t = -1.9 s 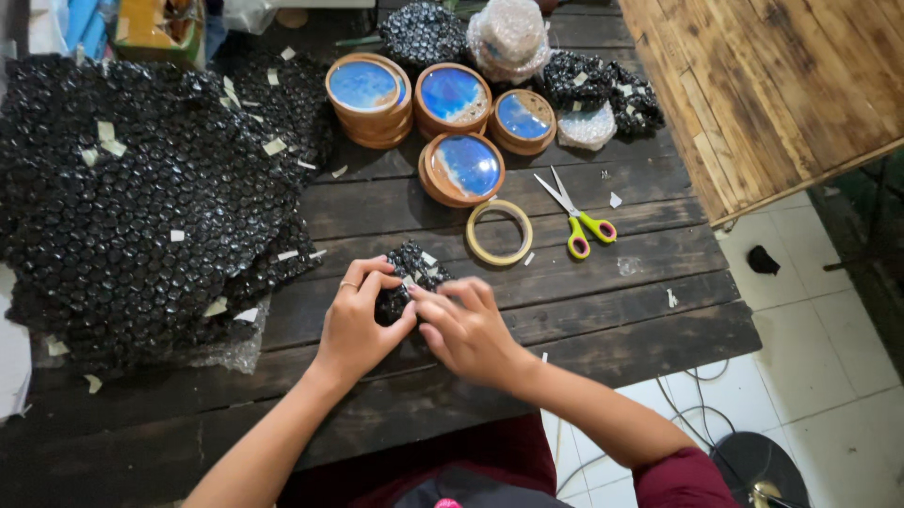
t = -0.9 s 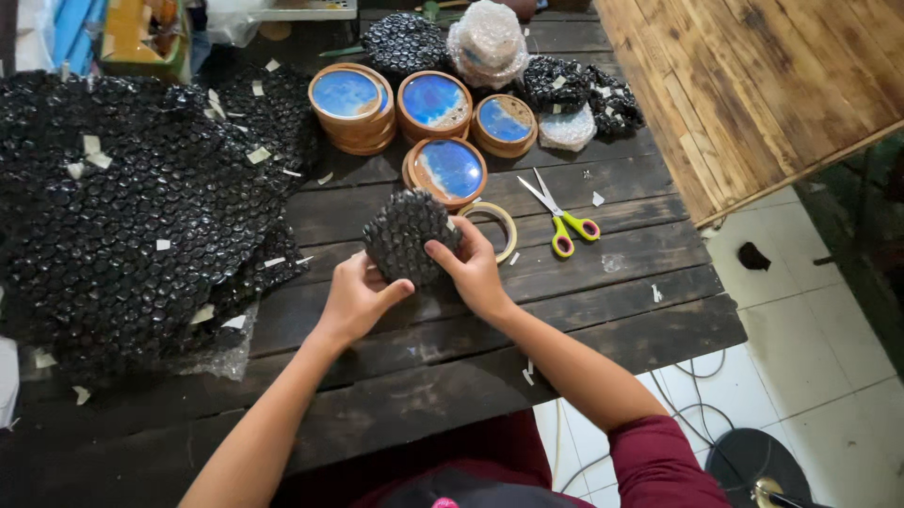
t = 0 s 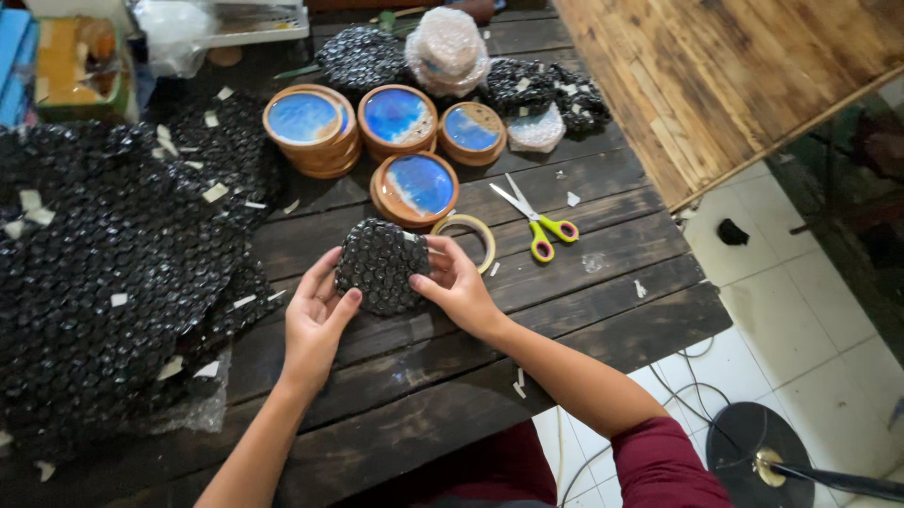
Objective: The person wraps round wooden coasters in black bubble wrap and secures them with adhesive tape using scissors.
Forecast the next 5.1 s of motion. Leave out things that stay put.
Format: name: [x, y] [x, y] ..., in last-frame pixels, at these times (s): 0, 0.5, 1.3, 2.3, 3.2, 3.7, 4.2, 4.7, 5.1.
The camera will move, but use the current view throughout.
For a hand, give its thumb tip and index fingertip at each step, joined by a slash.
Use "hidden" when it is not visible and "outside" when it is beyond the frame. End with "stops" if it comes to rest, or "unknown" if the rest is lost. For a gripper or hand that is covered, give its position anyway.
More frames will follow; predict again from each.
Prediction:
coaster wrapped in black bubble wrap: [381, 267] [607, 139] [582, 153] stops
small black bubble wrap sheet: hidden hidden hidden [99, 235] [320, 224] [376, 271] [377, 308] [387, 312] [396, 313]
roll of masking tape: [462, 246] [462, 246] [462, 246] [462, 246] [462, 246] [462, 246] [460, 244] [457, 243] [488, 228]
left hand: [357, 288]/[338, 248] [359, 292]/[351, 262] [358, 288]/[356, 266] [188, 267]/[189, 252] [231, 261]/[253, 240] [288, 281]/[292, 269] [384, 326]/[380, 288] [398, 336]/[382, 296] [401, 346]/[389, 300]
right hand: [410, 280]/[419, 240] [629, 153]/[642, 157] [595, 161]/[622, 161] [296, 309]/[266, 295] [281, 288]/[283, 262] [471, 209]/[430, 222] [428, 246]/[425, 232] [476, 228]/[468, 214] [479, 211]/[476, 186]

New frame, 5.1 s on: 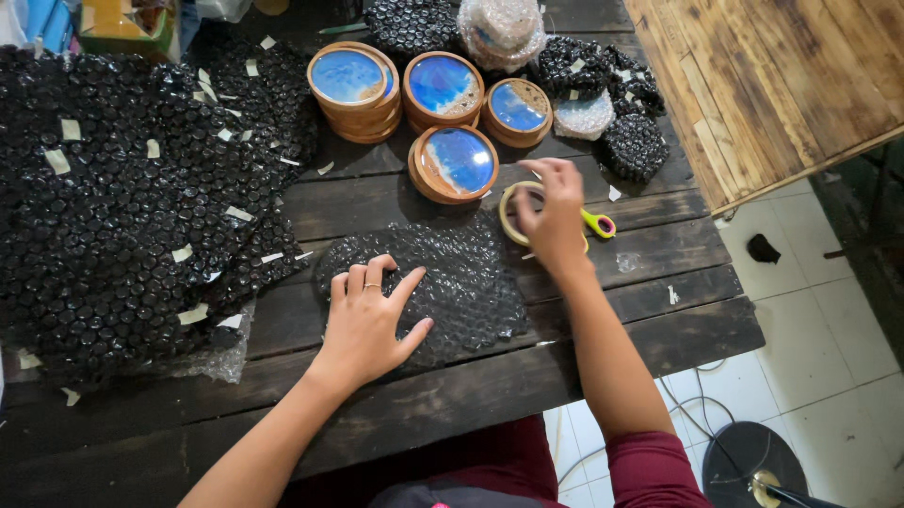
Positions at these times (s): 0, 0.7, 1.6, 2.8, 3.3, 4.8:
round wooden coaster with blue resin face: [518, 106] [521, 107] [423, 272] [418, 282] stops
roll of masking tape: [528, 213] [530, 216] [530, 216] [534, 194] [436, 210] [458, 222]
left hand: [426, 323]/[420, 275] [416, 315]/[409, 261] [434, 345]/[392, 236] [413, 283]/[392, 241] [374, 216]/[374, 197] [400, 230]/[403, 240]
right hand: [520, 195]/[522, 168] [523, 136]/[530, 131] [440, 247]/[445, 238] [517, 225]/[522, 215] [449, 246]/[446, 242] [456, 263]/[487, 237]

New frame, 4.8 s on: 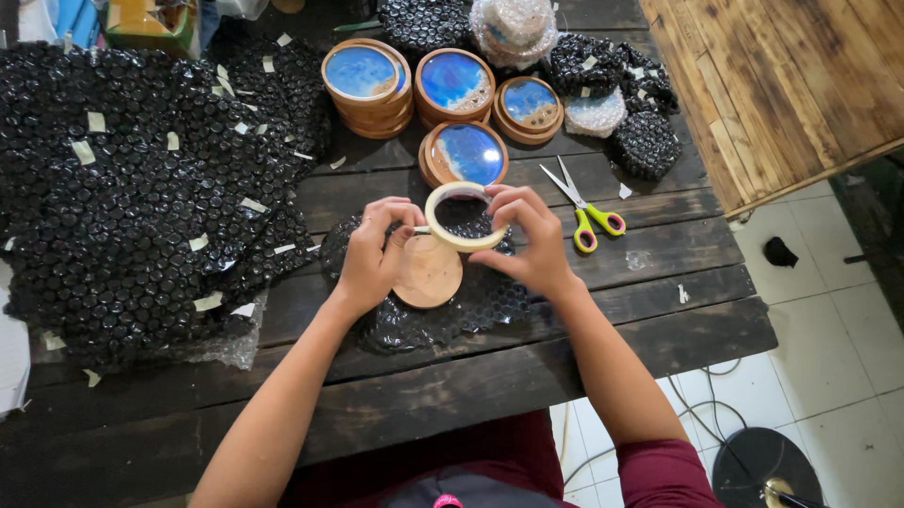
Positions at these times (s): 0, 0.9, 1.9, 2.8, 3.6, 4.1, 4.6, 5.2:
roll of masking tape: [466, 216] [461, 212] [426, 178] [478, 218] [459, 219] [549, 197] [570, 211] [570, 211]
scissors with yellow-green handles: [582, 207] [585, 207] [479, 265] [449, 260] [531, 225] [542, 200] [581, 199] [578, 209]
left hand: [409, 222]/[412, 233] [405, 218]/[413, 219] [361, 197]/[368, 192] [415, 232]/[421, 231] [402, 227]/[406, 228] [407, 226]/[408, 229] [385, 212]/[385, 215] [376, 237]/[382, 240]
right hand: [463, 256]/[495, 230] [582, 206]/[589, 195] [487, 317]/[437, 250] [434, 296]/[438, 286] [482, 230]/[508, 209] [535, 223]/[554, 199] [587, 230]/[608, 204] [521, 202]/[525, 199]

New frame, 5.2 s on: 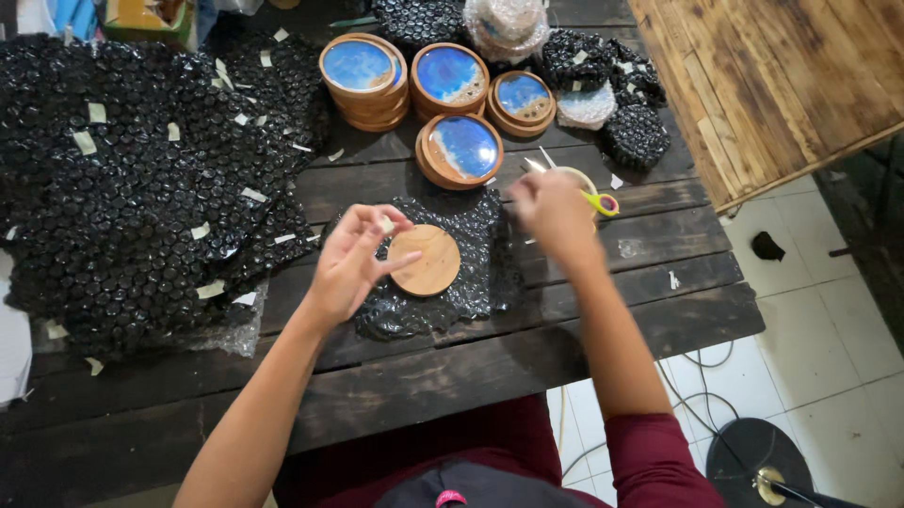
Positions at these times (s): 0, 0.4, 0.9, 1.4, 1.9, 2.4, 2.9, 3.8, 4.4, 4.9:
small black bubble wrap sheet: [428, 270] [426, 269] [400, 264] [393, 271] [404, 265] [405, 263] [399, 257] [407, 251] [415, 252] [417, 257]
left hand: [377, 223]/[383, 226] [391, 238]/[393, 238] [390, 237]/[390, 240] [388, 237]/[388, 241] [388, 232]/[385, 238] [390, 237]/[389, 242] [409, 237]/[403, 243] [413, 243]/[409, 247] [424, 250]/[421, 247] [432, 254]/[428, 251]
right hand: [517, 191]/[520, 189] [474, 223]/[480, 209] [425, 288]/[428, 277] [418, 292]/[423, 281] [387, 322]/[393, 320] [397, 310]/[397, 309] [417, 269]/[424, 264] [422, 263]/[436, 258] [427, 244]/[432, 248] [438, 243]/[436, 247]

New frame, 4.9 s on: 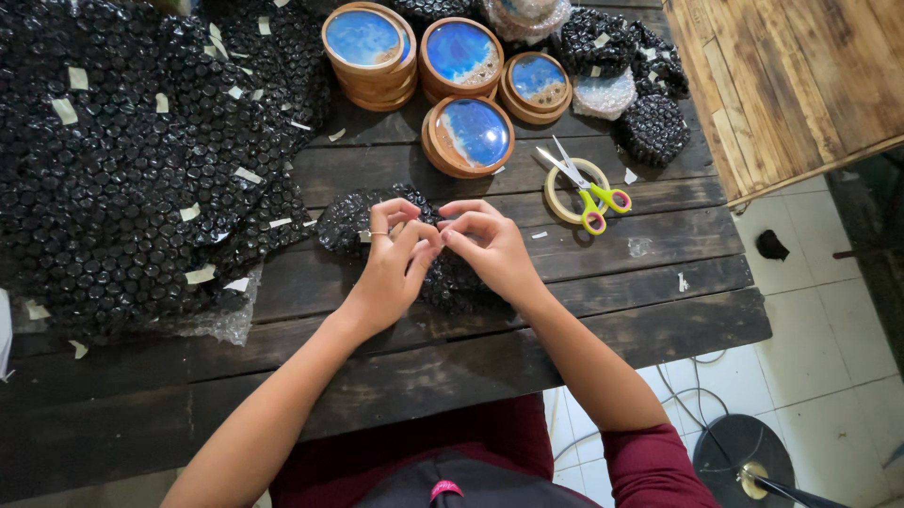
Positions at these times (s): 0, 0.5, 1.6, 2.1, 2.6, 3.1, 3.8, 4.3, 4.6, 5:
left hand: [437, 246]/[433, 243] [413, 251]/[437, 220] [434, 256]/[413, 246] [439, 262]/[420, 248] [435, 255]/[423, 249] [432, 250]/[420, 248] [434, 270]/[423, 251] [429, 267]/[425, 250] [427, 262]/[432, 234] [424, 264]/[421, 221]
right hand: [444, 234]/[441, 238] [446, 236]/[441, 240] [448, 233]/[444, 237] [450, 231]/[449, 229] [439, 247]/[444, 242] [429, 258]/[439, 254] [432, 259]/[441, 255] [432, 257]/[440, 254] [435, 248]/[443, 248] [431, 247]/[447, 242]

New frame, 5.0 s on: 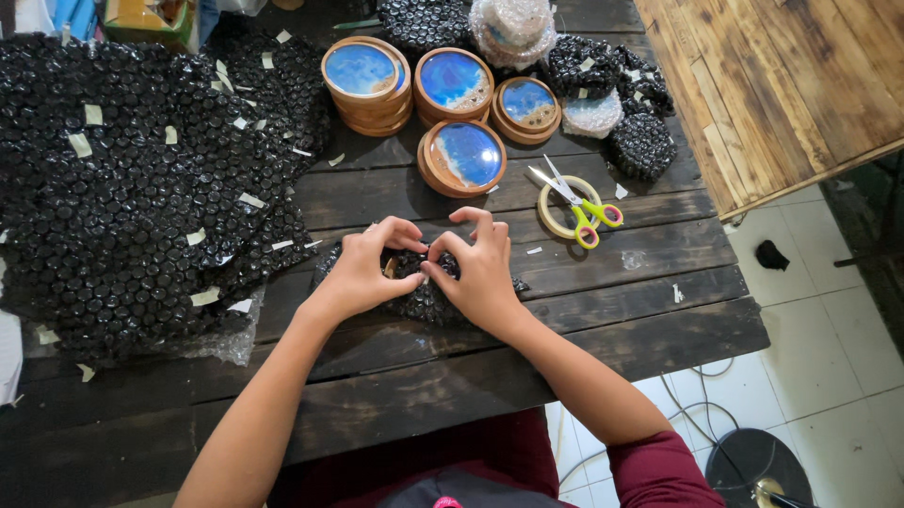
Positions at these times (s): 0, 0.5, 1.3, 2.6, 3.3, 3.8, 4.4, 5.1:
small black bubble wrap sheet: [420, 285] [422, 284] [429, 262] stops
roll of masking tape: [569, 206] [569, 206] [569, 206] [569, 206] [569, 206] [569, 206] [467, 238] [440, 254]
scissors with yellow-green handles: [579, 203] [579, 203] [579, 203] [579, 203] [581, 205] [617, 194] [499, 268] [466, 301]
left hand: [419, 282]/[416, 240] [419, 281]/[417, 241] [399, 305]/[416, 255] [397, 308]/[432, 283] [410, 300]/[442, 285] [412, 298]/[441, 284] [424, 269]/[430, 250] [407, 261]/[403, 264]
right hand: [426, 265]/[441, 260] [424, 268]/[438, 258] [439, 252]/[458, 252] [482, 284]/[463, 283] [595, 229]/[601, 206] [574, 207]/[594, 187] [461, 278]/[476, 259] [437, 295]/[444, 285]

